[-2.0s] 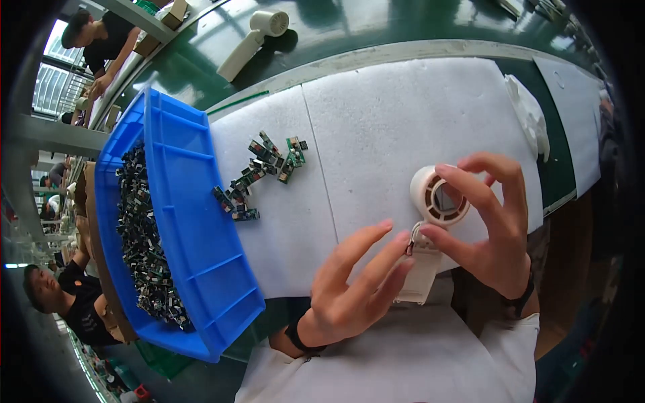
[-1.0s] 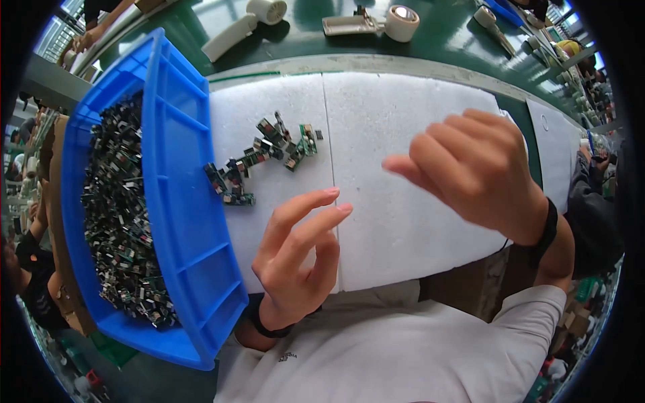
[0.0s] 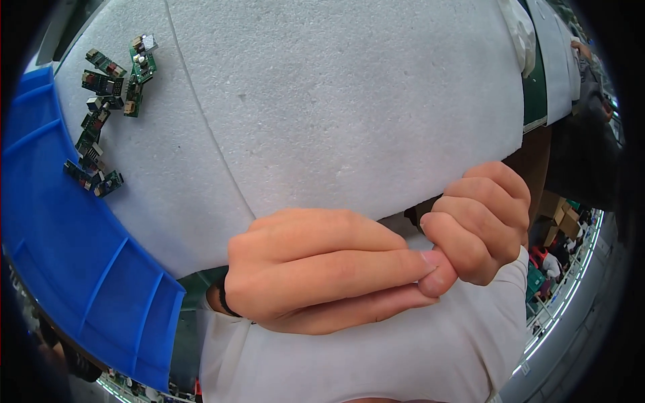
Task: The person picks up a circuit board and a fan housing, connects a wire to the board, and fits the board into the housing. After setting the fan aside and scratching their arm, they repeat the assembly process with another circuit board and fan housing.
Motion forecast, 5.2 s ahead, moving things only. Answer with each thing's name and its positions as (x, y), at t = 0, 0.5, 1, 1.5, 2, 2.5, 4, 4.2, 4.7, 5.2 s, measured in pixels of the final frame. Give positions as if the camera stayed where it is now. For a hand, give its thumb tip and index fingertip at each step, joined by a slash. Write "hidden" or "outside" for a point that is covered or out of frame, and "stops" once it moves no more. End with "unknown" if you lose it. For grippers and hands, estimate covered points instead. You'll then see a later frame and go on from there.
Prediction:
left hand: (415, 293)/(424, 259) (420, 284)/(422, 254) (420, 287)/(406, 280) (409, 294)/(402, 288) (395, 284)/(403, 277) (390, 288)/(404, 276) (405, 269)/(406, 279) (408, 273)/(404, 297) (397, 271)/(404, 298) (398, 257)/(406, 270)
right hand: (414, 253)/(435, 214) (408, 245)/(422, 205) (428, 307)/(434, 213) (419, 302)/(428, 210) (411, 291)/(421, 211) (410, 290)/(416, 214) (424, 294)/(414, 222) (416, 289)/(407, 221) (408, 283)/(402, 216) (394, 255)/(399, 208)

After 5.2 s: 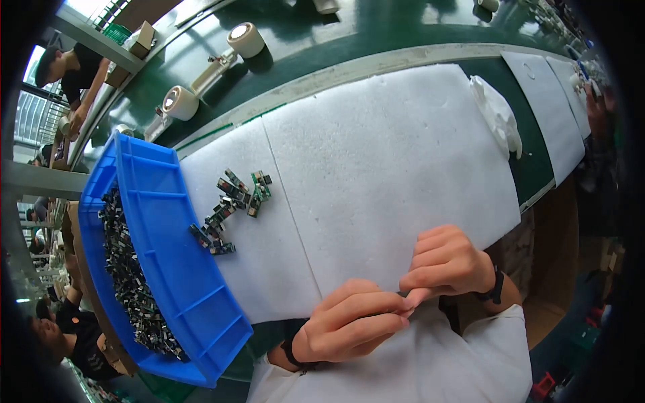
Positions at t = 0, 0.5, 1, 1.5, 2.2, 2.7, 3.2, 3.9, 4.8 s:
left hand: (404, 313)/(401, 314) (398, 307)/(397, 305) (391, 309)/(389, 309) (387, 308)/(385, 308) (388, 308)/(384, 308) (388, 303)/(385, 304) (383, 300)/(381, 302) (383, 305)/(382, 304) (384, 296)/(380, 296)
right hand: (403, 314)/(410, 286) (399, 299)/(401, 286) (395, 299)/(401, 287) (394, 299)/(401, 286) (394, 303)/(404, 285) (392, 296)/(400, 283) stops

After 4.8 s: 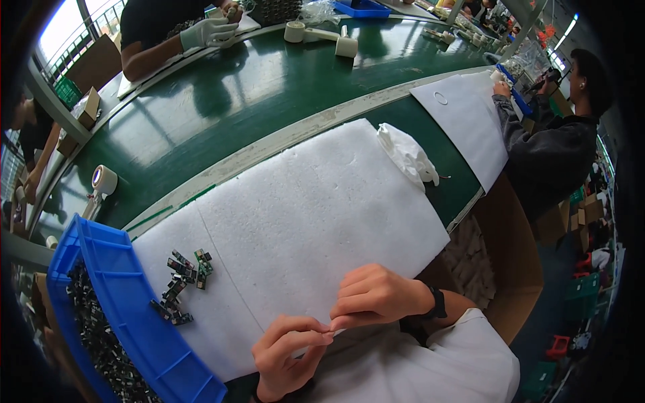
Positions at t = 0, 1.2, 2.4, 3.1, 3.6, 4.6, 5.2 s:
left hand: (330, 333)/(323, 333) (343, 359)/(338, 362) (344, 357)/(336, 361) (346, 359)/(337, 361) (333, 360)/(331, 359) (326, 319)/(316, 311) (322, 317)/(315, 312)
right hand: (334, 331)/(341, 317) (363, 356)/(357, 305) (365, 356)/(358, 305) (366, 356)/(358, 306) (353, 343)/(364, 342) (331, 310)/(379, 349) (327, 313)/(374, 352)

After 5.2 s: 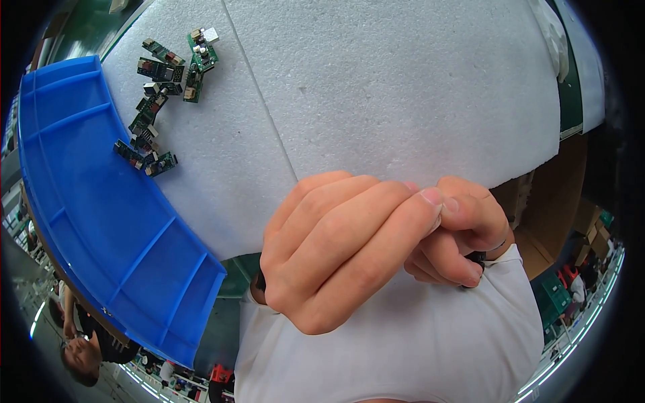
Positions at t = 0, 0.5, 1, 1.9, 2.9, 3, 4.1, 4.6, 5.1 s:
cream handheld fan housing: hidden hidden hidden hidden (459, 116) (458, 116) (447, 140) (460, 143) (462, 143)
small green circuit board: (160, 164) (160, 164) (160, 164) (160, 164) (175, 140) (175, 138) (217, 139) (247, 147) (256, 134)
left hand: (416, 197)/(417, 190) (403, 186)/(407, 175) (271, 220)/(227, 198) (252, 167)/(235, 142) (214, 153)/(197, 130) (210, 154)/(192, 131) (222, 160)/(216, 142) (237, 169)/(232, 159) (240, 150)/(235, 133)
right hand: (424, 191)/(466, 286) (418, 172)/(482, 264) unknown

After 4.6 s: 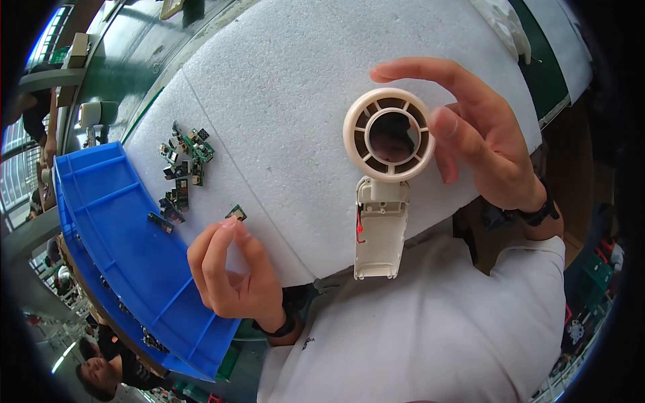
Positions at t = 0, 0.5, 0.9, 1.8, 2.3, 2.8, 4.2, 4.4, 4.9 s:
cream handheld fan housing: (385, 183) (385, 184) (387, 184) (378, 187) (384, 188) (382, 194) (384, 190) (388, 193) (375, 199)
small green circuit board: (235, 215) (241, 205) (245, 205) (376, 281) (312, 232) (335, 234) (348, 227) (350, 229) (346, 233)
left hand: (236, 228)/(228, 222) (237, 214)/(229, 204) (245, 212)/(237, 199) (364, 275)/(368, 264) (308, 237)/(296, 212) (322, 236)/(314, 216) (330, 232)/(329, 216) (340, 235)/(332, 216) (339, 234)/(331, 219)
right hand: (434, 124)/(389, 84) (436, 156)/(401, 87) (439, 149)/(410, 77) (368, 224)/(356, 219) (375, 218)/(360, 215) (370, 224)/(356, 216) (394, 275)/(365, 267) (394, 264)/(364, 252) (379, 220)/(378, 207)

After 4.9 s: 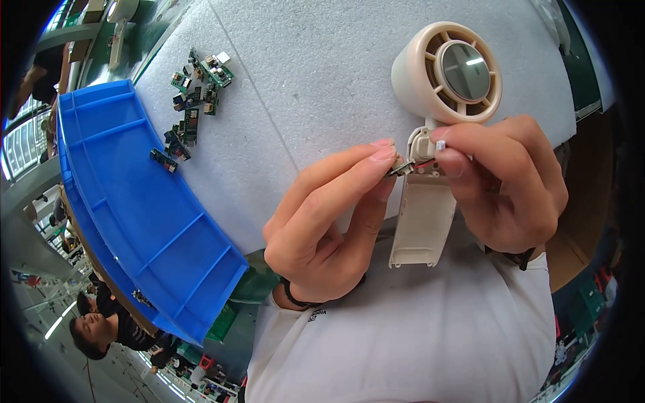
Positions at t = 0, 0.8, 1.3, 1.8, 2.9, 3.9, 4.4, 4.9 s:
cream handheld fan housing: (433, 136) (437, 139) (436, 138) (436, 139) (443, 99) outside outside outside
small green circuit board: (402, 169) (413, 180) (408, 181) (402, 177) (414, 145) outside hidden hidden
left hand: (381, 182)/(381, 153) (389, 189)/(392, 164) (379, 189)/(391, 172) (386, 190)/(392, 168) (385, 185)/(382, 158) (248, 137)/(208, 112) (256, 154)/(230, 126) (241, 155)/(213, 125)
right hand: (433, 165)/(440, 143) (443, 173)/(428, 159) (433, 173)/(425, 160) (433, 171)/(425, 158) (435, 130)/(424, 107) outside unknown

